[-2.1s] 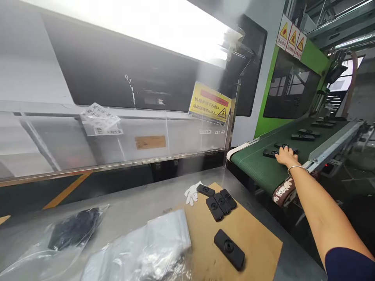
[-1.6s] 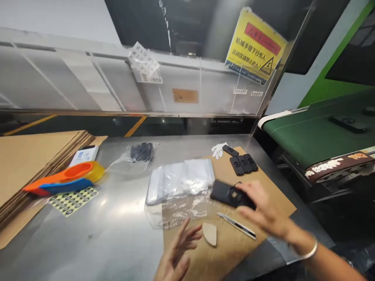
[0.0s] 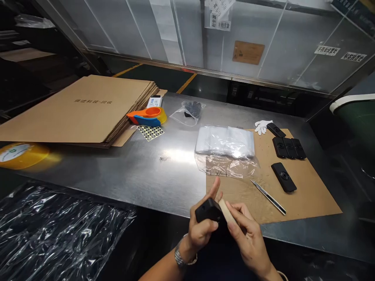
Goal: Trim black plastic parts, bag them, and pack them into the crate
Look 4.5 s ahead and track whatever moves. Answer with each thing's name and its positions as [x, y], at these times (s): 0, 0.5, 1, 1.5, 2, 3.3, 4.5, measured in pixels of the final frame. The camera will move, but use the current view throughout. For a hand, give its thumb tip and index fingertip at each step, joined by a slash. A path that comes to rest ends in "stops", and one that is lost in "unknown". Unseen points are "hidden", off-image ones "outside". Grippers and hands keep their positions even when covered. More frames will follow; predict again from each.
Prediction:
black plastic housing with round hole: [209, 213] [211, 226] [210, 234] [214, 224] [207, 210] [202, 198] [196, 198]
beige wedge-shaped polishing pad: [227, 214] [233, 215] [226, 220] [218, 219] [228, 225] [237, 198] [237, 198]
slim metal utility knife: [270, 198] [270, 198] [270, 198] [270, 198] [270, 198] [229, 232] [218, 239]
left hand: [214, 224]/[216, 186] [204, 189]/[227, 192] [215, 198]/[232, 206] [217, 194]/[225, 195] [203, 187]/[211, 190] [187, 182]/[195, 169] [179, 185]/[184, 171]
right hand: [229, 224]/[223, 202] [239, 227]/[232, 207] [233, 231]/[219, 214] [219, 236]/[209, 214] [231, 234]/[227, 222] [229, 236]/[230, 247] [215, 242]/[223, 262]

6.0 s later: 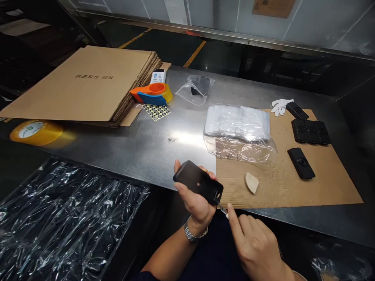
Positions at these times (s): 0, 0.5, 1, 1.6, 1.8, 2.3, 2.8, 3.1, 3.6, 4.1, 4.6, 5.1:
black plastic housing with round hole: [198, 183] [204, 182] [206, 183] [207, 186] [207, 185] [211, 184] [217, 185] [220, 186] [217, 182] [232, 196] [235, 199] [237, 218]
slim metal utility knife: [227, 216] [245, 201] [239, 209] [239, 211] [239, 211] [245, 207] [242, 210] [243, 210] [250, 235] [237, 213] [239, 205] [256, 190]
left hand: [173, 183]/[177, 161] [182, 170]/[190, 154] [184, 170]/[193, 154] [185, 173]/[191, 155] [187, 173]/[192, 155] [196, 166]/[204, 154] [205, 164]/[213, 156] [209, 165]/[216, 155] [202, 163]/[211, 151] [227, 173]/[243, 180] [231, 179]/[242, 178] [235, 187]/[250, 207]
right hand: [242, 226]/[229, 205] [249, 209]/[241, 192] [244, 215]/[238, 201] [246, 218]/[239, 201] [246, 216]/[240, 201] [250, 214]/[243, 204] [247, 213]/[251, 222] [247, 214]/[251, 219] [240, 218]/[237, 234] [230, 219]/[241, 225] [233, 209]/[242, 213] [245, 192]/[250, 201]

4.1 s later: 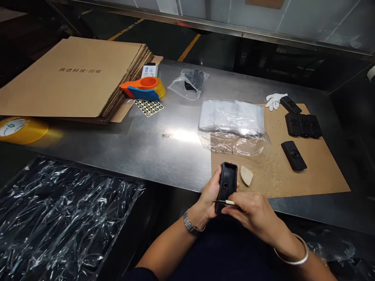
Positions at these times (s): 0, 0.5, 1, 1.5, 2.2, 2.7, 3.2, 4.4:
black plastic housing with round hole: [226, 188] [230, 191] [231, 209] [224, 193] [228, 192] [230, 196] [227, 199] [227, 193]
slim metal utility knife: [230, 203] [233, 196] [248, 181] [262, 191] [242, 206] [244, 197] [257, 186] [245, 227]
left hand: [221, 166]/[237, 172] [225, 172]/[237, 170] [229, 180]/[244, 198] [215, 170]/[225, 166] [225, 167]/[230, 164] [229, 171]/[235, 169] [224, 174]/[235, 174] [218, 172]/[233, 174]
right hand: [224, 209]/[235, 214] [226, 200]/[236, 204] [238, 183]/[243, 192] [247, 188]/[242, 190] [237, 210]/[244, 217] [240, 202]/[244, 208] [243, 177]/[240, 178] [240, 221]/[228, 214]

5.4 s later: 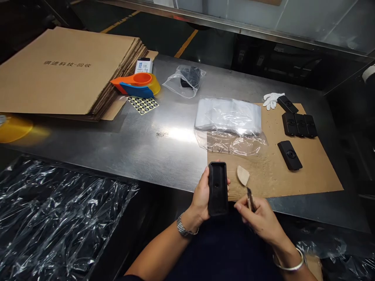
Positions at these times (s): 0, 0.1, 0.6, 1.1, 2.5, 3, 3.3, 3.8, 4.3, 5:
black plastic housing with round hole: [218, 189] [222, 193] [231, 182] [232, 184] [224, 173] [224, 174] [224, 174] [224, 174] [224, 174] [238, 179]
slim metal utility knife: [251, 201] [264, 190] [260, 191] [261, 192] hidden hidden hidden [274, 178] stops
small clear plastic bag: hidden hidden hidden hidden hidden hidden [235, 135] [238, 147] [240, 154] [210, 160]
left hand: [210, 168]/[227, 170] [217, 170]/[234, 184] [209, 166]/[224, 170] [212, 170]/[227, 180] [222, 165]/[220, 155] [236, 132]/[238, 133] [234, 124]/[235, 124] [238, 142]/[238, 144] [230, 154]/[232, 147] [209, 164]/[212, 165]
right hand: [236, 202]/[240, 213] [246, 187]/[249, 196] [248, 181]/[251, 193] [249, 179]/[255, 196] [237, 130]/[239, 128] [240, 136]/[239, 140] [252, 132]/[245, 136] [241, 152]/[243, 156] [240, 154]/[239, 158] [243, 187]/[241, 194]

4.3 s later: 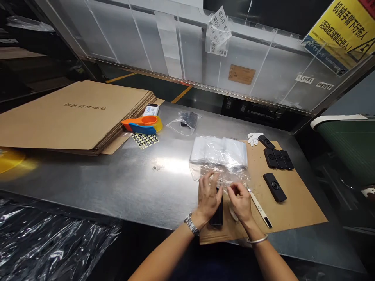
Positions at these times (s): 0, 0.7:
black plastic housing with round hole: [216, 208] [229, 214]
small clear plastic bag: [230, 187] [202, 194]
left hand: [221, 187]/[222, 180] [202, 198]/[204, 199]
right hand: [230, 187]/[229, 191] [235, 222]/[233, 231]

